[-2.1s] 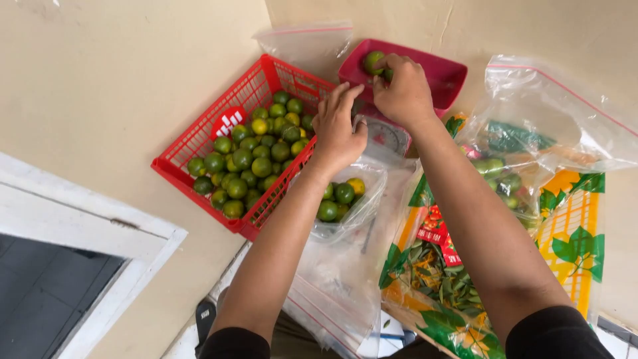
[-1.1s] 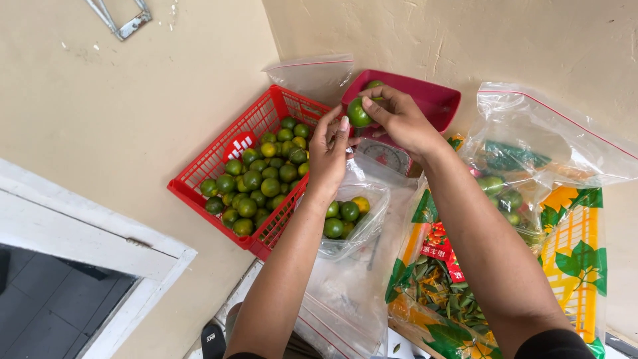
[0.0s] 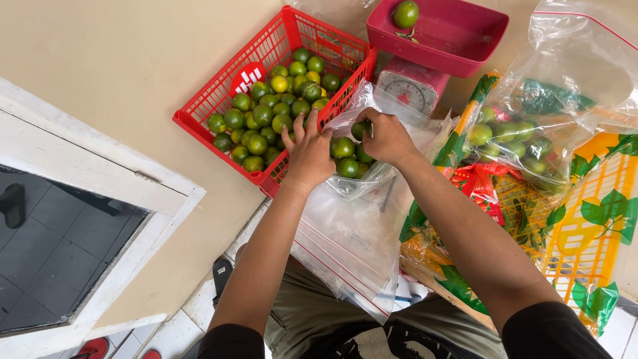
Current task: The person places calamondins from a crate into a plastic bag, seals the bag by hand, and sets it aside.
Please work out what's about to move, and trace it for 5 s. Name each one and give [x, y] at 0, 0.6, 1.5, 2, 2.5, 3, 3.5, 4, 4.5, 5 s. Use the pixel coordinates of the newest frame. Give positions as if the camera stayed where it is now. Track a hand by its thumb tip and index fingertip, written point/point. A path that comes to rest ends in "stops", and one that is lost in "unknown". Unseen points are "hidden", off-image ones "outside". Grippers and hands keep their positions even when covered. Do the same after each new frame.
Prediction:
clear zip bag of calamondins: [357, 160] [351, 158] [350, 162] [350, 162] [350, 162] [350, 162] [335, 154] [340, 159] [334, 154] [327, 158]
green calamondin: [361, 130] [358, 130] [344, 136] [344, 136] [344, 136] [344, 136] [344, 136] [344, 136] hidden hidden
green calamondin: [405, 14] [405, 14] [394, 25] [393, 38] [364, 56] [347, 88] [354, 163] [356, 176] hidden hidden
left hand: [327, 160]/[330, 132] [323, 162]/[327, 124] [378, 80]/[379, 41] [371, 83]/[373, 51] [361, 58]/[358, 38] [333, 89]/[333, 73] [332, 175]/[298, 157] [325, 159]/[314, 153] [295, 154]/[294, 142] [290, 146]/[285, 139]
right hand: [365, 134]/[359, 124] [373, 129]/[360, 125] [396, 34]/[386, 19] [388, 53]/[399, 31] [363, 29]/[358, 43] [336, 85]/[342, 72] [355, 177]/[350, 155] [371, 150]/[392, 129] [396, 122]/[400, 118] [374, 126]/[380, 128]

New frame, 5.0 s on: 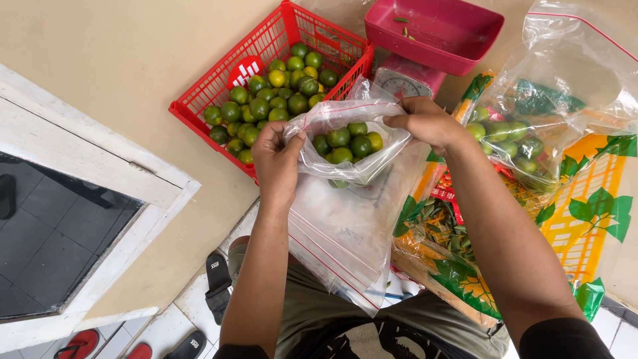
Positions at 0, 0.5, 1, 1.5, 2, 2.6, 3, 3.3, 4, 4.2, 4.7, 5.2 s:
clear zip bag of calamondins: [348, 144] [346, 156] [340, 146] [328, 149] [326, 142] [316, 141] [318, 143] [317, 150] [316, 171] [318, 168] [313, 179] [309, 175]
left hand: [303, 136]/[298, 128] [286, 137]/[288, 133] [258, 145]/[255, 141] [279, 155]/[279, 140] [264, 130]/[252, 134] [241, 120]/[232, 141] [244, 120]/[226, 130] [239, 134]/[223, 134] [229, 153]/[231, 140] [264, 170]/[256, 149] [231, 150]/[232, 156] [259, 151]/[256, 152]
right hand: [385, 119]/[390, 122] [400, 113]/[408, 101] [406, 109]/[410, 94] [390, 106]/[389, 99] [402, 100]/[428, 65] [393, 122]/[413, 113] [416, 89]/[430, 77] [423, 91]/[430, 72] [383, 133]/[381, 122] [401, 105]/[395, 107] [394, 156]/[383, 129] [421, 107]/[421, 94]

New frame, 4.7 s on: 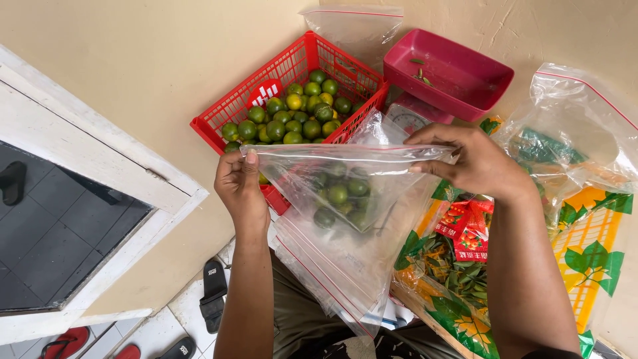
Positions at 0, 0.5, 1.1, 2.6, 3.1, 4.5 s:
clear zip bag of calamondins: [344, 189] [350, 184] [344, 204] [342, 209] stops
left hand: [251, 153]/[250, 159] [280, 156]/[277, 157] [285, 166]/[282, 169] [296, 177]/[293, 177] [294, 174]/[291, 176] [281, 174]/[279, 179]
right hand: [413, 174]/[404, 146] [444, 128]/[445, 115] [304, 168]/[307, 166] [306, 174]/[310, 173] [314, 172]/[319, 170] [299, 175]/[305, 175]

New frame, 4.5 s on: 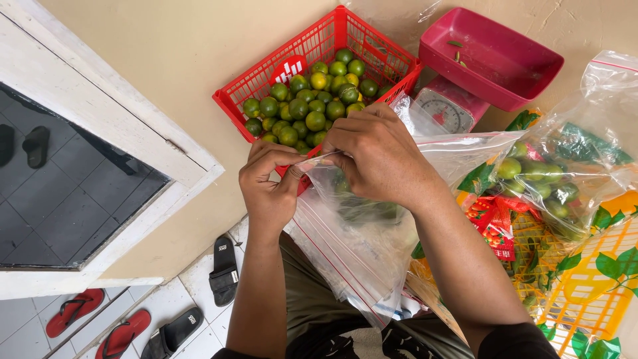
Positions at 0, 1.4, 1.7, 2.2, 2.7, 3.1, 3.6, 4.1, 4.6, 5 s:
clear zip bag of calamondins: [369, 197] [370, 191] [371, 191] [374, 190] [380, 189] [379, 189] [385, 187] [387, 187] stops
left hand: [309, 156]/[306, 162] [325, 157]/[330, 158] [337, 158]/[341, 154] [345, 157]/[351, 154] [359, 163]/[361, 162] [361, 165]/[364, 163] [370, 163]/[373, 158] [376, 156]/[377, 152] [388, 152]/[389, 149] [398, 155]/[396, 150]
right hand: [328, 159]/[335, 159] [369, 156]/[380, 152] [366, 162]/[377, 156] [381, 159]/[391, 154] [391, 164]/[401, 163] [393, 165]/[400, 160] [404, 159]/[409, 155] [403, 155]/[410, 149] [402, 154]/[409, 146] [411, 145]/[418, 144]

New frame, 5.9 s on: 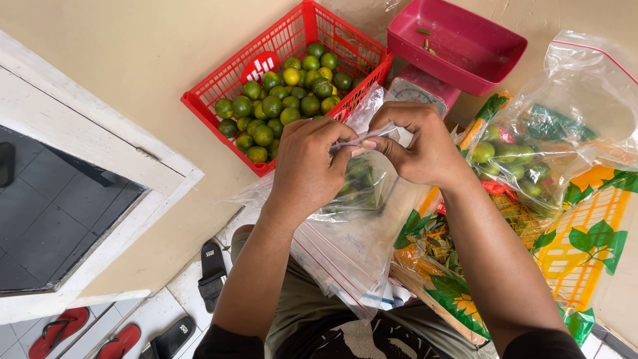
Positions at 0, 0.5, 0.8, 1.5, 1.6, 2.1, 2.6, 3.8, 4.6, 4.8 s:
clear zip bag of calamondins: [357, 182] [354, 178] [356, 178] [358, 176] [356, 177] [358, 177] [354, 178] [352, 178] [364, 167] [361, 163]
left hand: [357, 147]/[356, 142] [351, 145]/[346, 143] [357, 142]/[354, 139] [350, 145]/[347, 141] [345, 151]/[342, 143] [345, 151]/[346, 144] [323, 152]/[326, 151] [279, 163]/[293, 172] [338, 187]/[328, 170] [332, 183]/[326, 172]
right hand: [361, 140]/[366, 140] [375, 131]/[381, 131] [372, 141]/[377, 130] [371, 131]/[379, 135] [372, 132]/[380, 135] [384, 131]/[373, 139] [387, 129]/[377, 141] [369, 123]/[359, 133] [373, 188]/[374, 171] [387, 174]/[380, 168]

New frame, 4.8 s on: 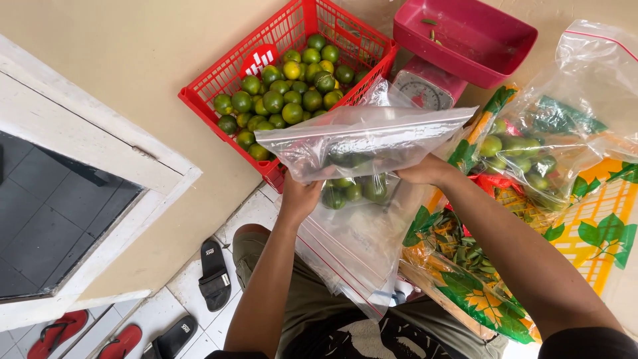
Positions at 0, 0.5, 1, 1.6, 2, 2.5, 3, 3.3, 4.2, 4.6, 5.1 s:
clear zip bag of calamondins: [359, 158] [365, 122] [571, 145] [532, 182] [531, 178] [543, 182] stops
green calamondin: hidden hidden hidden hidden hidden hidden hidden [277, 108] [252, 96] [261, 96] [286, 105]
yellow-green calamondin: hidden hidden hidden hidden hidden hidden hidden hidden [307, 90] [304, 107] hidden
left hand: [330, 177]/[324, 166] [358, 136]/[348, 126] [606, 162]/[559, 137] [548, 163]/[502, 110] [528, 186]/[529, 136] [425, 143]/[423, 115] [280, 114]/[271, 90] [284, 124]/[277, 100] [236, 95]/[248, 77] [269, 98]/[258, 83] [268, 96]/[285, 100]
right hand: [386, 168]/[379, 162] [432, 133]/[435, 120] outside [588, 205]/[631, 177] [532, 196]/[562, 152] [491, 170]/[499, 143] [302, 117]/[295, 95] [303, 134]/[298, 104] [315, 74]/[299, 81] [292, 115]/[292, 96] [289, 120]/[279, 80]

